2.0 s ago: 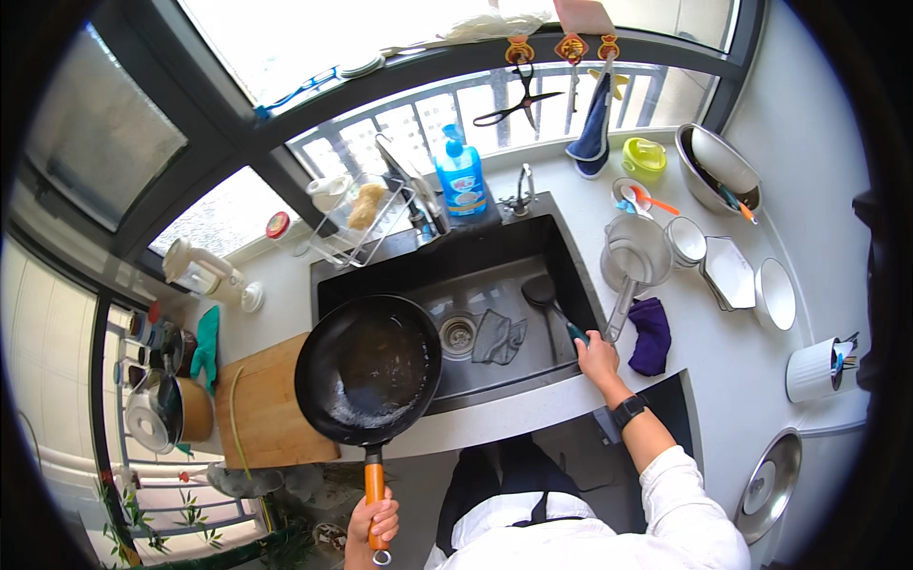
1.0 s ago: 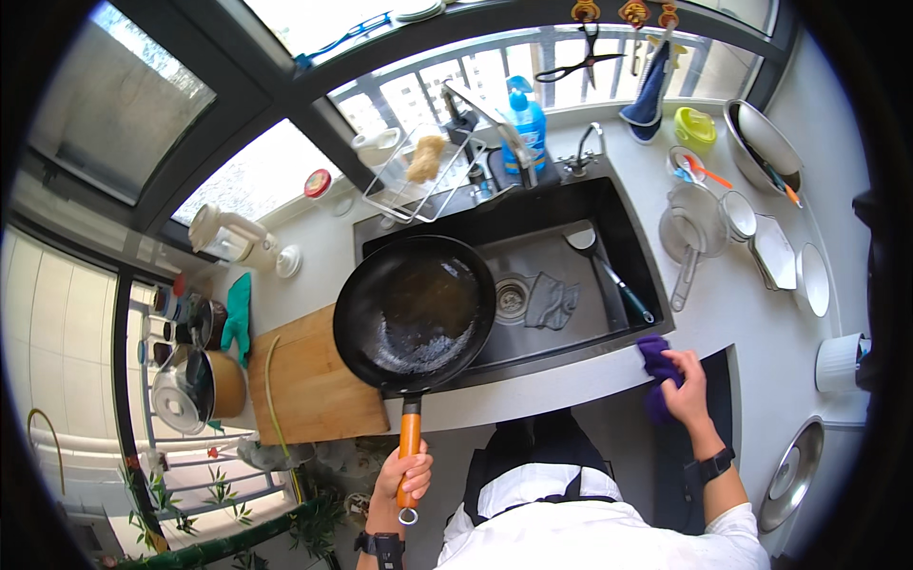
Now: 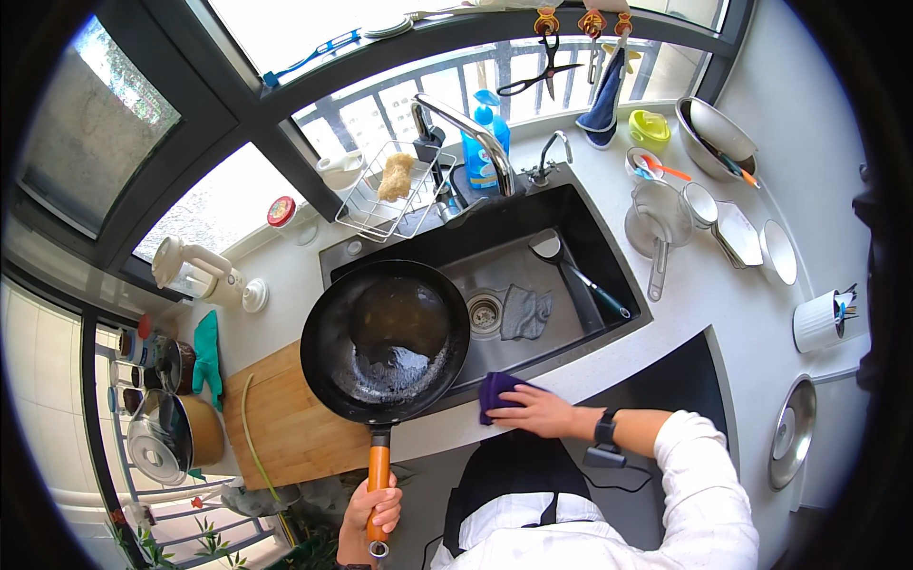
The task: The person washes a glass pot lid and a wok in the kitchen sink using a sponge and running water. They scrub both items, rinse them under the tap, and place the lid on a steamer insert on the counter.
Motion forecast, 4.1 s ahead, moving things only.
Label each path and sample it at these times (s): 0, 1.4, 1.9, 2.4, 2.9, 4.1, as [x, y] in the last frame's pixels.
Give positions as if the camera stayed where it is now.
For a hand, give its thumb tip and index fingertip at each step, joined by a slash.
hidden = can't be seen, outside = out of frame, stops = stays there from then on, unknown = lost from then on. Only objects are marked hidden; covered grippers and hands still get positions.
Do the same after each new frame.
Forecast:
black wok with orange handle: [385, 342] [448, 332] [442, 335] [432, 338] [415, 337] [411, 316]
purple cloth: [501, 395] [684, 306] [568, 362] [707, 313] [706, 299] [713, 303]
left hand: [390, 490]/[392, 484] [437, 476]/[440, 471] [441, 476]/[436, 476] [444, 479]/[444, 474] [446, 460]/[437, 461] [444, 449]/[435, 448]
right hand: [524, 422]/[499, 420] [681, 321]/[689, 297] [587, 386]/[564, 370] [701, 319]/[706, 299] [693, 323]/[693, 306] [656, 357]/[650, 348]

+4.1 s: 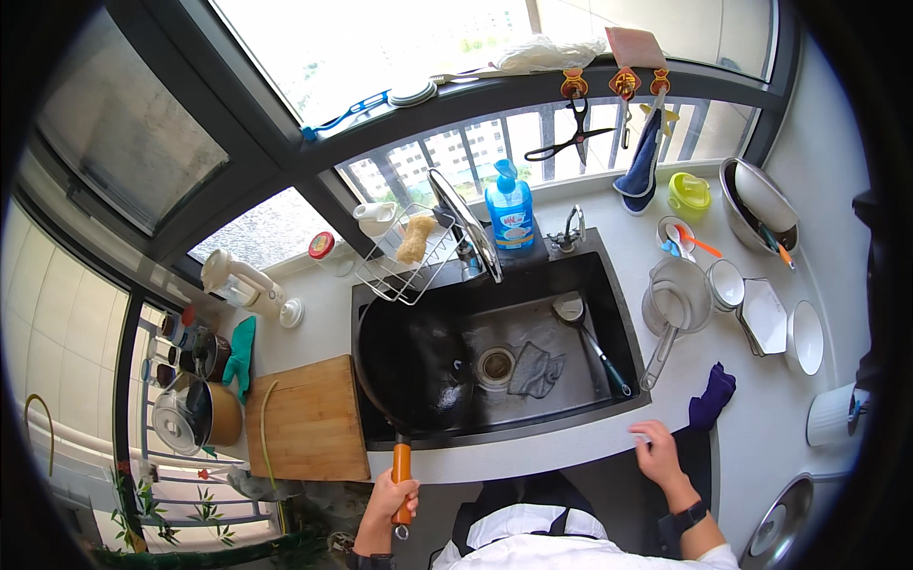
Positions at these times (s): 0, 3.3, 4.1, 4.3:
black wok with orange handle: [415, 363] [428, 374] [441, 416] [440, 421]
gray dishcloth: [536, 370] [537, 220] [477, 398] [479, 400]
left hand: [418, 483]/[411, 480] [446, 500]/[447, 497] [426, 542]/[430, 536] [424, 546]/[428, 539]
right hand: [641, 441]/[637, 431] [513, 176]/[524, 199] [485, 385]/[473, 378] [492, 415]/[473, 401]

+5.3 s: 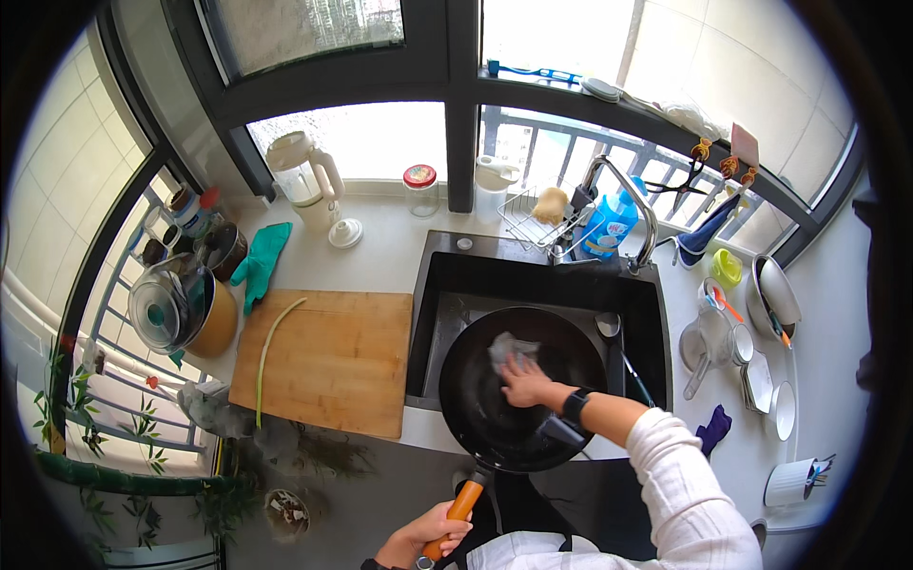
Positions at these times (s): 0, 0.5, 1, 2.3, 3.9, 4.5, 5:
gray dishcloth: [511, 353] [536, 342] [471, 419] [460, 363] [533, 330] [554, 336] [573, 400]
right hand: [506, 396]/[503, 371] [517, 369]/[531, 347] [466, 438]/[461, 422] [452, 365]/[456, 352] [551, 365]/[542, 343] [577, 359]/[559, 342] [584, 425]/[583, 413]

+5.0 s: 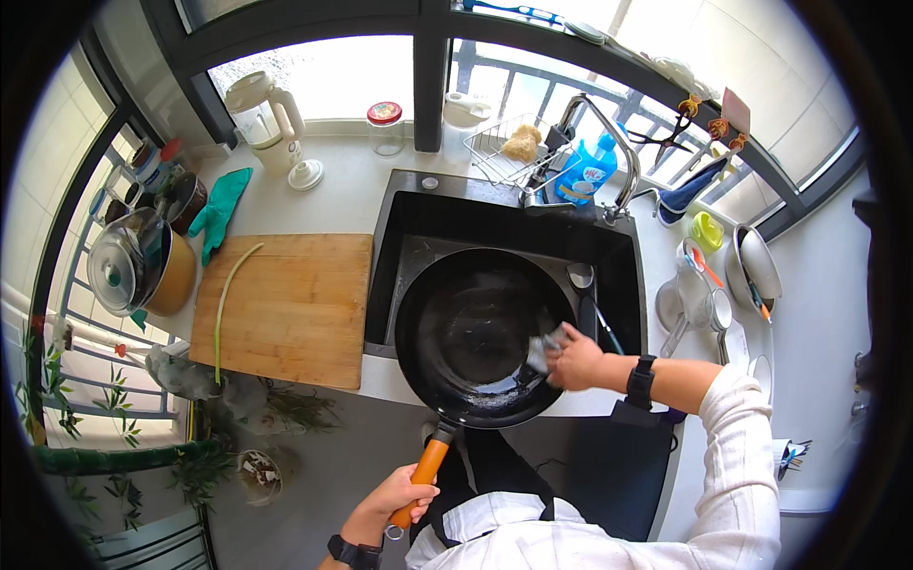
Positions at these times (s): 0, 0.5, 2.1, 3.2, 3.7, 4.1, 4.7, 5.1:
gray dishcloth: [544, 352] [522, 385] [489, 380] [463, 332] [454, 290] [462, 279] [428, 354] [426, 303]
right hand: [555, 379]/[554, 366] [557, 396]/[537, 406] [513, 410]/[495, 406] [489, 374]/[459, 362] [416, 316]/[426, 291] [433, 271]/[451, 264] [411, 362]/[407, 370] [414, 293]/[411, 287]

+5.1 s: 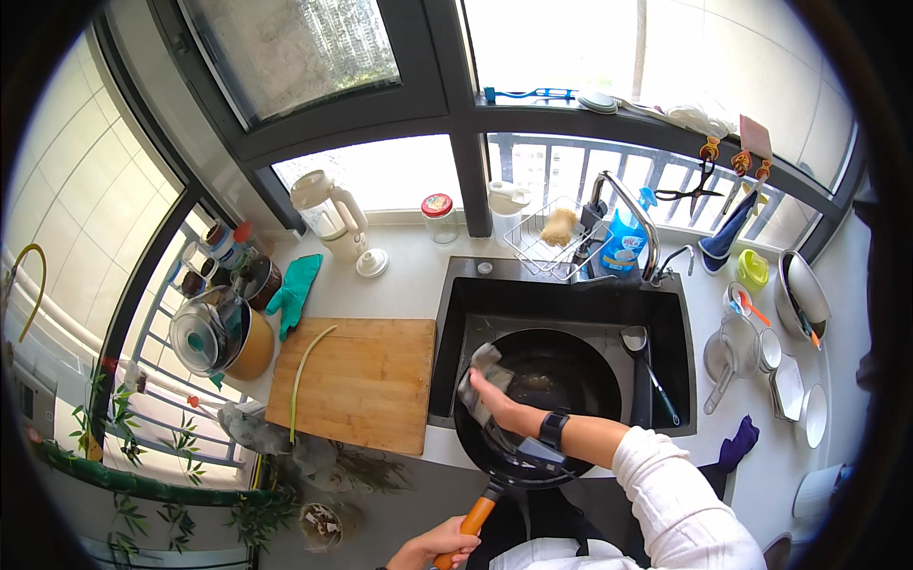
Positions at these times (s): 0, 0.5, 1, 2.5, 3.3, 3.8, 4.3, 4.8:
gray dishcloth: [484, 379] [486, 375] [490, 370] [486, 433] [567, 354] [518, 448] [544, 454] [564, 408]
left hand: [481, 544]/[477, 535] [481, 545]/[477, 536] [478, 544]/[475, 534] [480, 543]/[477, 534] [484, 542]/[479, 534] [486, 543]/[480, 535] [486, 526]/[490, 530] [489, 528]/[487, 528]
right hand: [472, 371]/[471, 365] [479, 365]/[477, 358] [478, 359]/[478, 356] [486, 439]/[478, 441] [586, 383]/[582, 369] [510, 477]/[500, 474] [551, 475]/[543, 477] [565, 426]/[558, 422]

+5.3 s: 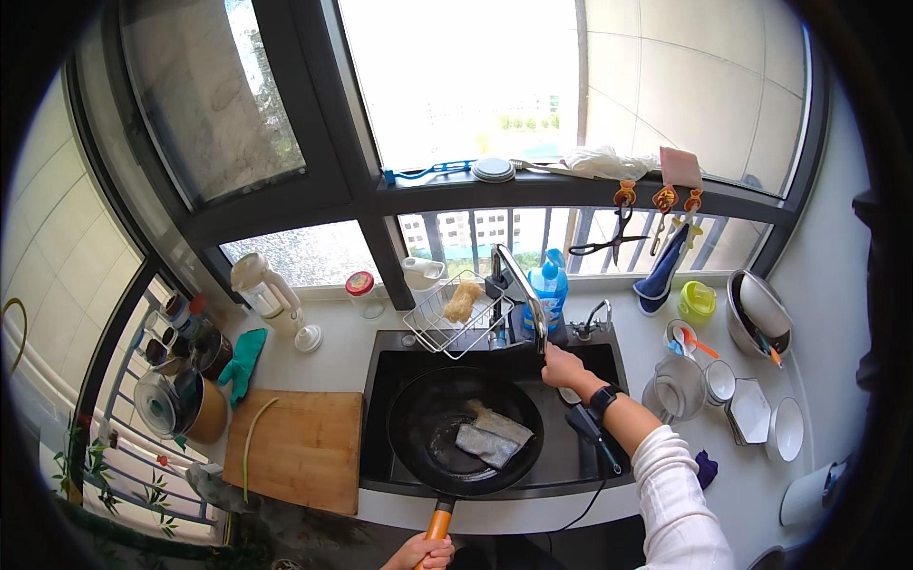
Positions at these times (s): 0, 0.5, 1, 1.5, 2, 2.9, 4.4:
black wok with orange handle: [465, 430] [486, 419] [511, 419] [518, 421] [520, 428] [511, 441] [505, 442]
gray dishcloth: [492, 435] [492, 435] [492, 435] [530, 428] [536, 426] [535, 425] [518, 420]
left hand: [451, 538]/[443, 543] [477, 516]/[472, 522] [499, 509]/[490, 516] [506, 514]/[502, 517] [509, 521]/[505, 524] [496, 538]/[494, 537] [485, 557]/[478, 553]
right hand: [548, 367]/[547, 341] [531, 371]/[530, 361] [522, 393]/[516, 396] [557, 452]/[545, 450] [542, 430]/[537, 428] [538, 414]/[538, 410] [504, 436]/[503, 436]

